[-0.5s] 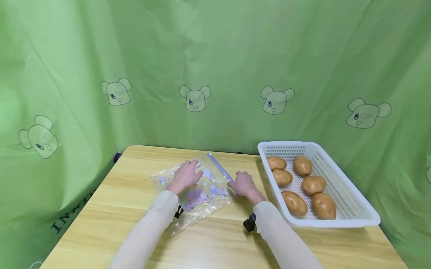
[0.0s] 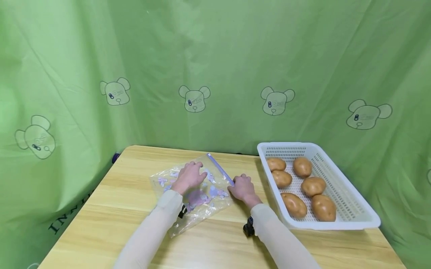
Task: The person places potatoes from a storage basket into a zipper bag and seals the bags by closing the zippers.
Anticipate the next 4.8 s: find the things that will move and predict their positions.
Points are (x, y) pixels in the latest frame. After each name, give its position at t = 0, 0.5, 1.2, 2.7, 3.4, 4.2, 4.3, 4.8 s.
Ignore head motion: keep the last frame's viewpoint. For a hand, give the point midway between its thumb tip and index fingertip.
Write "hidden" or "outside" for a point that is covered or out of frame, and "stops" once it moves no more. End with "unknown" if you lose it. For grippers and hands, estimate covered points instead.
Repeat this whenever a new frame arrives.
clear zipper bag with purple seal: (196, 194) (196, 193) (193, 189) (195, 186) stops
left hand: (215, 168) (219, 167) (223, 164) (227, 164) (226, 164) (229, 166) stops
right hand: (242, 184) (241, 184) (236, 186) (232, 188) (229, 188) (232, 187) (233, 187) (235, 186)

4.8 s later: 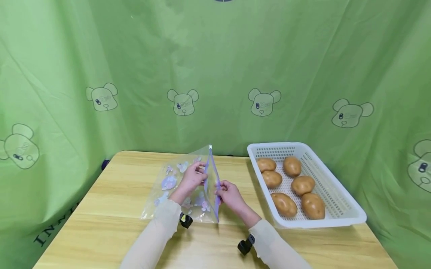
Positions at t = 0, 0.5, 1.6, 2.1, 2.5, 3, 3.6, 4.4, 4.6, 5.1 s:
clear zipper bag with purple seal: (184, 188) (187, 188) (192, 186) stops
left hand: (218, 170) (213, 169) (204, 174) (199, 168) (195, 167) (190, 168) (196, 168) (203, 164) stops
right hand: (226, 188) (229, 183) (231, 176) (234, 176) (234, 175) (235, 175) (237, 177) (243, 157) (255, 153) (276, 159)

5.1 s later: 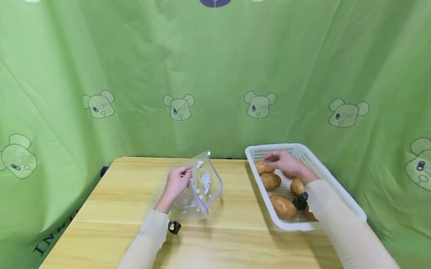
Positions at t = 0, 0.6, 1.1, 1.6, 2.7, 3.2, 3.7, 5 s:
small oval potato: (270, 181) (270, 181) (270, 181) (269, 184) (274, 167) (265, 165) (247, 165) (214, 180)
right hand: (273, 161) (276, 174) (276, 177) (275, 181) (282, 163) (273, 160) (255, 163) (223, 177)

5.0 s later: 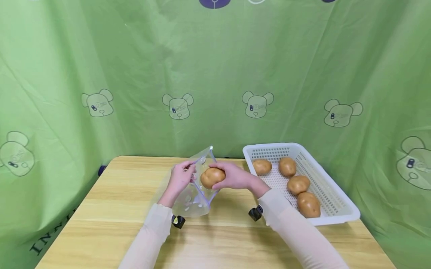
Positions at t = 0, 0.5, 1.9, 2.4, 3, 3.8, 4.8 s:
clear zipper bag with purple seal: (191, 185) (192, 184) (194, 177) (194, 177) (195, 181) (192, 182) (192, 184)
small oval potato: (213, 178) (212, 182) (211, 179) (203, 188) (198, 195) stops
left hand: (207, 163) (208, 162) (209, 154) (211, 153) (209, 157) stops
right hand: (221, 175) (221, 177) (219, 177) (221, 179) (248, 170) (280, 188) (284, 196)

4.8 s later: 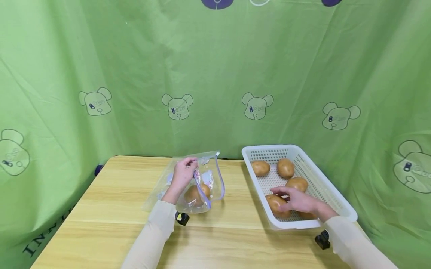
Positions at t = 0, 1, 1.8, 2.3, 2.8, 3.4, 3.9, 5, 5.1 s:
long potato: (278, 206) (277, 206) (285, 195) (271, 182) (245, 177) (222, 179) (216, 181) stops
right hand: (283, 197) (284, 200) (291, 189) (279, 177) (254, 172) (232, 175) (227, 177) stops

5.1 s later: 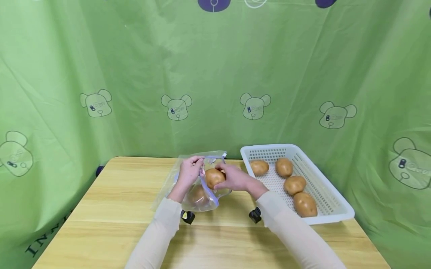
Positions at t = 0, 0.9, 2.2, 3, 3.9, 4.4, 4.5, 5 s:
long potato: (215, 179) (205, 192) stops
large plump potato: (305, 205) (305, 205) (305, 205) (305, 205) (303, 205) (301, 205) (300, 204) (299, 195)
right hand: (224, 177) (235, 174) (297, 185) (304, 194) (303, 200) (303, 200) (302, 199) (300, 188)

